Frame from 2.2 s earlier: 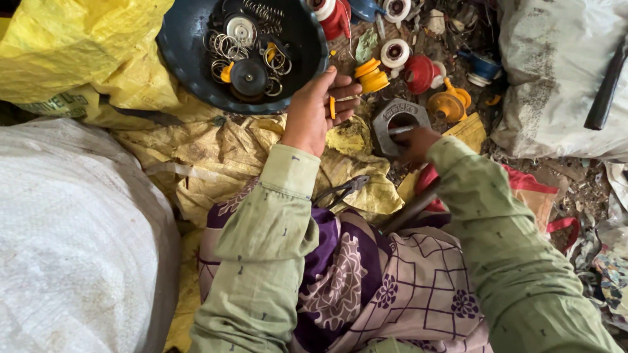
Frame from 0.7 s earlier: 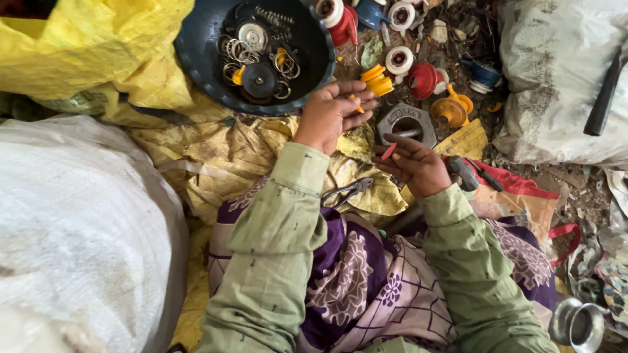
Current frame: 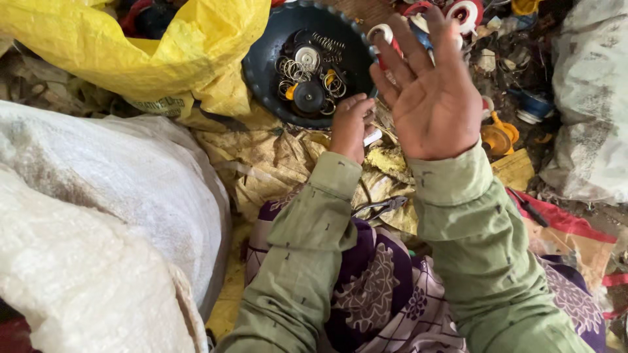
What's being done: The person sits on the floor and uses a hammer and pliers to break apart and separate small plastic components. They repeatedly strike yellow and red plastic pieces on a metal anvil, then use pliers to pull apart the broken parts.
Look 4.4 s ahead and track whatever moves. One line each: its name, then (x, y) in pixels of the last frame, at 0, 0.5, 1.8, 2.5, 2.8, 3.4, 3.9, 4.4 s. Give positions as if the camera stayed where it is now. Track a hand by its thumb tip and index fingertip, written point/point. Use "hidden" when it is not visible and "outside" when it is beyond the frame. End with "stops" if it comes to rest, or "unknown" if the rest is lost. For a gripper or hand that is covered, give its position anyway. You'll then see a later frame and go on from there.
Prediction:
red and white plastic regulator: (464, 14) (464, 14) (464, 14) (464, 14) (458, 23) (457, 46) (417, 157) (435, 189)
left hand: (369, 102)/(367, 96) (418, 132)/(409, 135) (373, 104)/(371, 106) (449, 79)/(446, 66) (462, 39)/outside (470, 41)/(460, 28) (426, 138)/(445, 149) (461, 193)/(449, 183)
right hand: (459, 53)/(433, 19) (406, 160)/(394, 162) (463, 192)/(468, 187) (459, 190)/(460, 183) (467, 190)/(462, 182) (461, 182)/(457, 178) (495, 181)/(480, 163) (468, 180)/(451, 174)

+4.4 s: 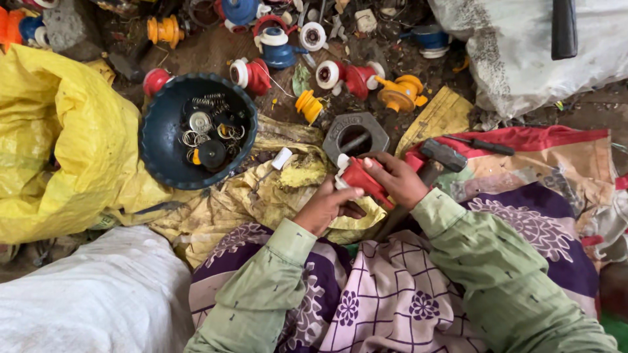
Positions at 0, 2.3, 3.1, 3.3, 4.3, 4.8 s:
red and white plastic regulator: (361, 179) (321, 176) stops
right hand: (368, 165)/(361, 161) (374, 166)/(376, 152) (370, 172)/(373, 164) (365, 173)/(370, 166) (398, 144)/(365, 141) (385, 171)/(358, 148)

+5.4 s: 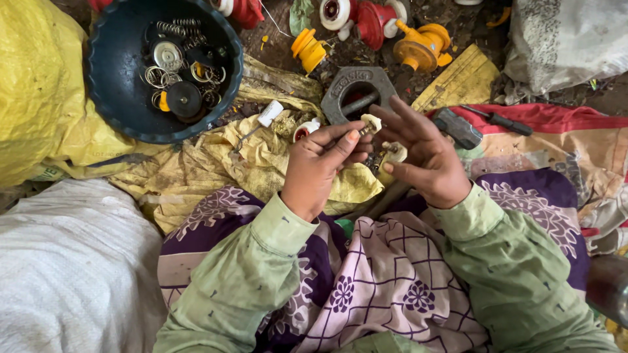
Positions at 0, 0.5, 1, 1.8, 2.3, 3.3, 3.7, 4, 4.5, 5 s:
yellow plastic regulator housing: (422, 47) (422, 47) (422, 47) (422, 47) (422, 47) (422, 47) (422, 47) (422, 47) (447, 70) (432, 61)
cream plastic valve with metal stem: (370, 125) (195, 77) (299, 112) (371, 144) (382, 149) (336, 113) (120, 69) (155, 88) stops
cream plastic valve with metal stem: (394, 152) (407, 144) (407, 139) (414, 136) (411, 134) (342, 101) (171, 89) (200, 83) stops
left hand: (351, 135)/(361, 123) (153, 81)/(154, 72) (285, 98)/(304, 93) (385, 151)/(391, 127) (372, 146)/(377, 138) (317, 113)/(330, 101) (254, 78)/(261, 71) (316, 93)/(326, 84) (325, 92)/(335, 86) (329, 92)/(340, 90)
right hand: (391, 169)/(395, 100) (404, 154)/(403, 120) (412, 150)/(401, 123) (413, 152)/(416, 117) (414, 151)/(418, 118) (408, 146)/(405, 125) (407, 138)/(403, 124) (475, 72)/(500, 44) (436, 80)/(459, 56) (422, 86)/(449, 55)

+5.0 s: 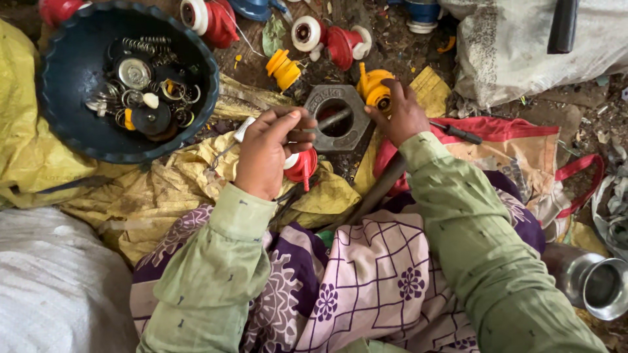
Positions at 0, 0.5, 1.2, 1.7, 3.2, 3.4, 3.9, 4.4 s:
yellow plastic regulator housing: (378, 88) (442, 81) (418, 130) (402, 140) (339, 130) (334, 133) (331, 136) (327, 139)
hammer with wooden handle: (392, 173) (392, 173) (392, 173) (392, 173) (410, 141) (411, 140) (426, 143) (378, 158)
red and white plastic regulator: (300, 163) (300, 163) (307, 162) (254, 95) (254, 102) stops
left hand: (293, 114)/(302, 113) (283, 111)/(286, 111) (307, 165)/(297, 144) (326, 134)/(304, 112) (342, 140)/(330, 129) (337, 143)/(325, 125) (340, 149)/(329, 140) (337, 152)/(327, 146)
right hand: (372, 110)/(391, 83) (423, 118)/(456, 94) (411, 153)/(430, 130) (392, 165)/(393, 129) (378, 160)/(402, 159) (391, 150)/(395, 157) (414, 151)/(408, 151) (375, 182)/(388, 158)

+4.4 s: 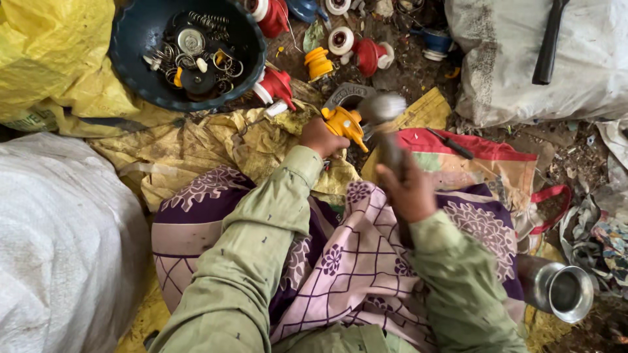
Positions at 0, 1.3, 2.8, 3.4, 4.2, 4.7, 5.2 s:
hammer with wooden handle: (389, 145) (366, 148) (454, 127) (408, 131) (491, 141) (416, 135) (383, 125)
right hand: (383, 164)/(398, 146) (367, 165)/(380, 176) (434, 171)/(422, 180) (403, 165)/(405, 176) (447, 163)/(443, 172) (408, 158)/(409, 163) (381, 153)/(394, 165)

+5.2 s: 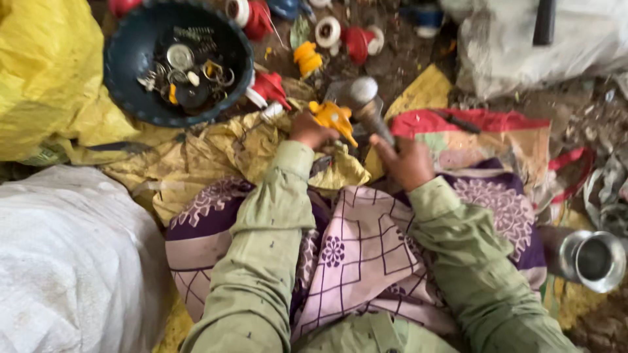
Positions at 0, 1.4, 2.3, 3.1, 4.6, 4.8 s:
yellow plastic regulator housing: (333, 119) (339, 105) (345, 103) (326, 126) (335, 110) (338, 111)
hammer with wooden handle: (373, 116) (419, 128) (417, 128) (419, 129) (383, 119) (367, 127)
left hand: (336, 137)/(329, 127) (341, 124)/(323, 95) (356, 123)/(324, 101) (330, 152)/(319, 139) (350, 134)/(332, 128) (351, 136)/(332, 125)
right hand: (374, 143)/(390, 153) (412, 120)/(412, 125) (409, 119)/(408, 123) (411, 122)/(410, 125) (372, 153)/(385, 150) (363, 159)/(375, 159)

